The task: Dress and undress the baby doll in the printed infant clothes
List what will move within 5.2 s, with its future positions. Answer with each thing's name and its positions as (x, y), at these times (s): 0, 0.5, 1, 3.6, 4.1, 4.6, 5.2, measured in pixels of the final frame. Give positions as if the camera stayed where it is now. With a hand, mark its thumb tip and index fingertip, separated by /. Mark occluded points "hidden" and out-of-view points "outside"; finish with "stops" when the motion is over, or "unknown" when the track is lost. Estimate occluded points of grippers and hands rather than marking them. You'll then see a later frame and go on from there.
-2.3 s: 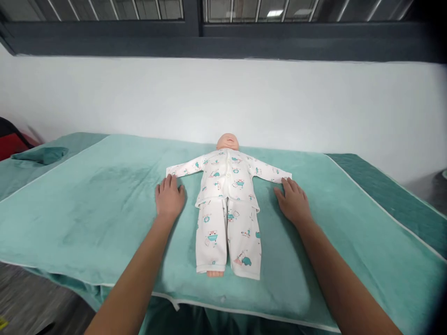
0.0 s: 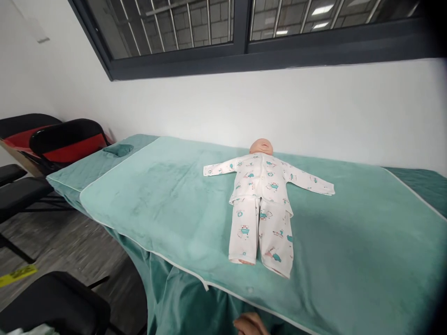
bundle of cream baby clothes: (31, 330) (122, 289) (182, 263) (349, 227) stops

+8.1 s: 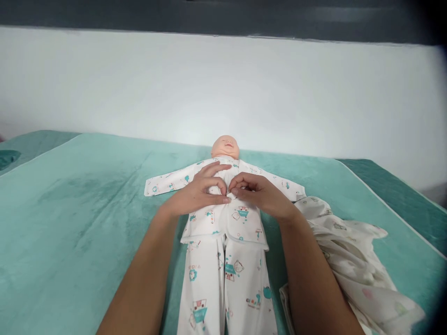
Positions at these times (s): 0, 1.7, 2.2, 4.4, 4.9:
white printed baby shirt: (226, 205) (238, 207) (244, 209) (269, 198) (270, 202)
bundle of cream baby clothes: (344, 258) (344, 258) (344, 258) (328, 278) (337, 266)
left hand: (230, 199)/(225, 201) (167, 179)/(173, 166) (199, 170)/(203, 163) (185, 173)/(193, 166) (184, 173)/(193, 166)
right hand: (233, 189)/(231, 193) (244, 179)/(235, 171) (244, 187)/(230, 168) (323, 294)/(307, 246) (342, 276)/(322, 252)

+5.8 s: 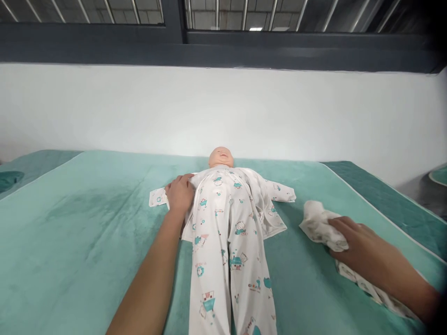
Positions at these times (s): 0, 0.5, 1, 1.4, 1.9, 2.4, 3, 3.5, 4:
baby doll: (221, 159) (221, 159) (220, 159) (220, 162) (223, 161) (232, 156) (224, 162) (225, 164) (228, 160)
white printed baby shirt: (267, 205) (187, 215) (186, 210) (185, 215) (186, 213) (194, 212) (188, 214) (191, 216) (267, 197)
bundle of cream baby clothes: (335, 244) (350, 243) stops
left hand: (186, 183)/(193, 176) (186, 182)/(192, 177) (184, 184)/(190, 177) (184, 183)/(190, 179) (181, 185)/(189, 178) (177, 193)/(184, 185) (180, 192)/(186, 183) (182, 192)/(188, 179) (229, 174)/(238, 173)
right hand: (335, 241)/(321, 224) (262, 200)/(258, 186) (206, 182)/(204, 176) (191, 190)/(195, 185) (193, 184)/(196, 183) (205, 174)/(210, 174) (188, 184)/(190, 179) (247, 181)/(240, 173) (262, 179)/(259, 173)

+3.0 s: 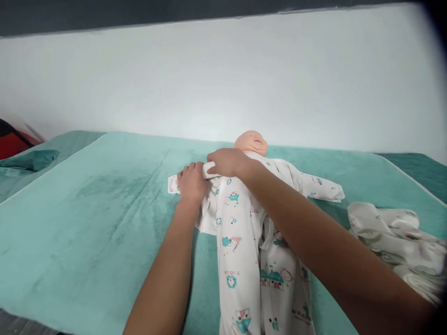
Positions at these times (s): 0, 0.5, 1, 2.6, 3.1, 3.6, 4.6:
baby doll: (251, 147) (250, 149) (257, 144) (221, 142) (233, 147) (237, 179) (237, 179)
white printed baby shirt: (208, 205) (211, 209) (306, 196) (297, 193) (301, 200) stops
white printed baby pants: (255, 251) (255, 251) (255, 251) (255, 251) (255, 251) (248, 232) (254, 256)
left hand: (198, 178)/(204, 169) (201, 179)/(207, 164) (260, 162)/(271, 162) (260, 156)/(264, 149) (275, 164)/(276, 160) (223, 172)/(220, 163) (224, 180)/(208, 193)
right hand: (208, 171)/(210, 165) (280, 172)/(270, 162) (298, 170)/(292, 162) (309, 166)/(307, 167) (320, 167)/(325, 160) (260, 172)/(258, 163) (267, 181)/(277, 193)

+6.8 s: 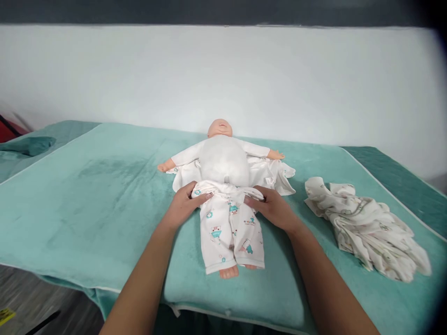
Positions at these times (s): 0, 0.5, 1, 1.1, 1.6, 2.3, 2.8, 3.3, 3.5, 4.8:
white printed baby pants: (230, 222) (228, 227) (229, 230) (229, 230) (230, 254) (225, 305) (252, 307) (244, 250) (214, 294) (179, 217)
left hand: (210, 194)/(202, 197) (206, 215)/(198, 214) (226, 288)/(205, 216) (230, 287)/(208, 218) (211, 291)/(219, 252) unknown
right hand: (244, 200)/(250, 204) (252, 212)/(261, 219) (248, 290)/(252, 220) (245, 283)/(252, 223) (261, 277)/(273, 269) unknown

